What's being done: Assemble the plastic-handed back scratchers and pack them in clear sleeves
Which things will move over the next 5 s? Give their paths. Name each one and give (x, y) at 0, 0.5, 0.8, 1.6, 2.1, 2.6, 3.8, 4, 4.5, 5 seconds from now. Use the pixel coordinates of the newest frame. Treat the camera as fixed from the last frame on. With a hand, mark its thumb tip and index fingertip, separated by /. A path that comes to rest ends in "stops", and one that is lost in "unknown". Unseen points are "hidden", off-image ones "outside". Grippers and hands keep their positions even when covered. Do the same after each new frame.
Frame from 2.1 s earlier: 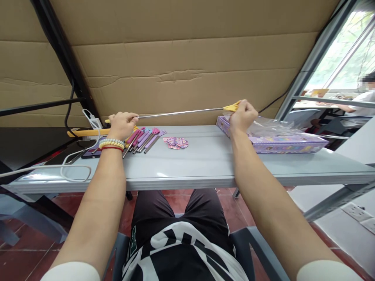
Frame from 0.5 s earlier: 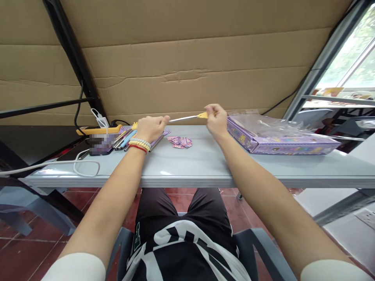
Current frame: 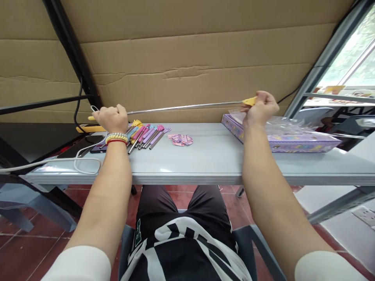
yellow telescopic back scratcher: (175, 108) (178, 113) (184, 86) (184, 112) (182, 115) (192, 121) (196, 120) (198, 120) (201, 121) (201, 121)
left hand: (116, 107)/(121, 112) (105, 108)/(109, 111) (97, 108)/(102, 111) (111, 112)/(112, 114) (153, 109)/(150, 119) (188, 115)/(183, 125) (187, 124)/(181, 131) (189, 124)/(183, 131) (191, 126)/(182, 134) (192, 126)/(187, 135)
right hand: (265, 94)/(260, 94) (286, 105)/(283, 103) (300, 107)/(283, 98) (308, 103)/(287, 104) (250, 91)/(234, 102) (202, 108)/(198, 114) (196, 116)/(199, 119) (191, 119)/(193, 122) (188, 123)/(191, 130) (190, 121)/(191, 133)

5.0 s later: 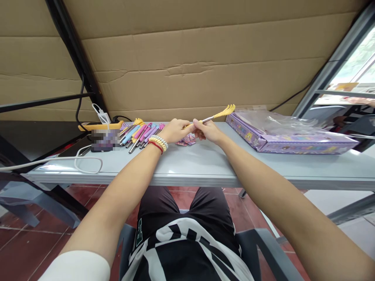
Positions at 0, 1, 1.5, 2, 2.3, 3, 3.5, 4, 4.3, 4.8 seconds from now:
yellow telescopic back scratcher: (205, 120) (201, 122) (199, 123) (198, 129) (198, 122) (268, 95) (287, 105) (239, 74) (200, 109) (201, 123)
clear plastic sleeve: hidden hidden hidden hidden hidden hidden hidden (207, 82) (167, 97) (146, 98)
left hand: (195, 126)/(189, 135) (195, 134)/(190, 140) (191, 137)/(188, 140) (188, 133)/(185, 136) (195, 133)/(188, 140) (188, 132)/(186, 135) (188, 131)/(186, 135) (187, 113)/(186, 123) (183, 110)/(188, 119) (172, 111)/(171, 115)
right hand: (193, 119)/(194, 133) (196, 113)/(200, 127) (194, 119)/(198, 128) (196, 129)/(193, 132) (193, 122)/(194, 126) (263, 112)/(269, 109) (278, 127)/(287, 119) (223, 97)/(233, 90) (181, 122)/(198, 118) (196, 127)/(209, 129)

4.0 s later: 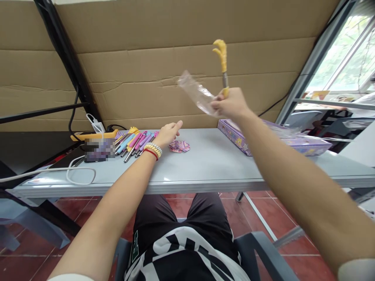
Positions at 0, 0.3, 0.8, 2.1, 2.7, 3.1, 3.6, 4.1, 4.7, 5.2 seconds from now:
yellow telescopic back scratcher: (226, 87) (193, 118) (195, 131) (179, 128) (167, 123) (166, 124) (173, 118) (175, 125) (178, 124) (172, 118)
clear plastic sleeve: (198, 94) (161, 107) (141, 109) (151, 104) (149, 109) (157, 117) (171, 114) (173, 122) (177, 122) (170, 114)
left hand: (181, 122)/(180, 131) (177, 119)/(182, 127) (167, 120)/(166, 124) (178, 120)/(176, 124) (174, 119)/(171, 123) (172, 120)/(170, 124) (185, 131)/(181, 133) (186, 135)/(181, 139) (186, 139)/(183, 136) (180, 129)/(178, 127)
right hand: (213, 107)/(222, 101) (176, 130)/(192, 126) (190, 134)/(202, 136) (180, 138)/(182, 125) (179, 139)/(181, 137) (178, 140)/(182, 131) (179, 142)/(185, 128) (178, 144)/(178, 130) (179, 146)/(176, 134) (179, 141)/(179, 123)

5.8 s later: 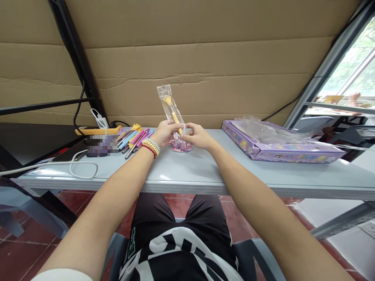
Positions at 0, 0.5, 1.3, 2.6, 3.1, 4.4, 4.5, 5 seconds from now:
yellow telescopic back scratcher: (174, 115) (174, 116) (168, 113) (163, 115) (177, 115) (173, 117) (174, 120) (186, 137)
clear plastic sleeve: (172, 112) (172, 111) (166, 107) (161, 112) (176, 109) (172, 113) (174, 115) (189, 134)
small purple label: hidden hidden hidden hidden hidden (184, 139) (187, 134) (207, 120)
left hand: (183, 126)/(181, 125) (183, 126)/(181, 125) (179, 126)/(175, 123) (175, 123)/(172, 123) (187, 127)/(181, 128) (177, 134)/(176, 129) (178, 136)/(176, 130) (178, 153)/(185, 149)
right hand: (179, 138)/(180, 130) (180, 140)/(180, 131) (181, 143)/(183, 141) (180, 141)/(180, 138) (180, 135)/(185, 135) (182, 142)/(184, 139) (185, 136)/(188, 135) (207, 125)/(208, 125)

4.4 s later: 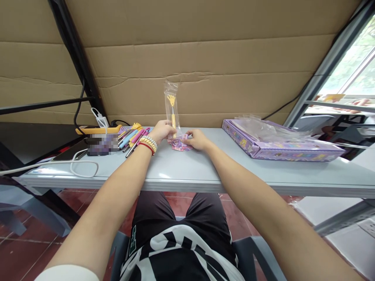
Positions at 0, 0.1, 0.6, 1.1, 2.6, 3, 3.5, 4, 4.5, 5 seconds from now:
yellow telescopic back scratcher: (173, 116) (174, 119) (186, 136) (191, 137) (182, 123) (183, 122) stops
clear plastic sleeve: (172, 112) (174, 114) (189, 133) (194, 134) (191, 122) stops
small purple label: (185, 138) (187, 133) (207, 119) (211, 120) (220, 119) (219, 121) (215, 121) (217, 120) stops
left hand: (177, 133)/(176, 128) (178, 134)/(176, 129) (179, 151)/(185, 147) (178, 151)/(188, 147) (168, 127)/(168, 123) (169, 125)/(167, 120) stops
right hand: (182, 141)/(185, 138) (185, 134)/(188, 134) (207, 124)/(208, 124) (213, 125)/(213, 124) (218, 124)/(221, 114) (218, 124)/(220, 123) (212, 123)/(221, 121) (215, 120)/(217, 118) (216, 117)/(223, 116) (218, 120)/(218, 117)

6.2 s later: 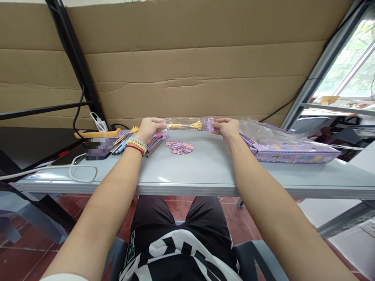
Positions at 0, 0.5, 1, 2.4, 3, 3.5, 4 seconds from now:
yellow telescopic back scratcher: (182, 126) (185, 130) (187, 134) (186, 119) (185, 124) (186, 126) (220, 130)
clear plastic sleeve: (187, 124) (189, 129) (190, 133) (188, 115) (184, 119) (184, 123) (218, 128)
small purple label: (209, 124) (210, 124) (208, 125) (195, 95) (184, 101) (178, 110) (214, 123)
left hand: (169, 127)/(165, 124) (171, 135)/(170, 131) (175, 146)/(175, 143) (187, 129)/(183, 135) (187, 123)/(188, 142) (191, 127)/(193, 140) (187, 133)/(184, 136)
right hand: (211, 124)/(214, 122) (214, 126)/(216, 121) (211, 126)/(217, 119) (185, 142)/(185, 139) (177, 141)/(191, 142) (186, 132)/(197, 137) (213, 134)/(215, 135)

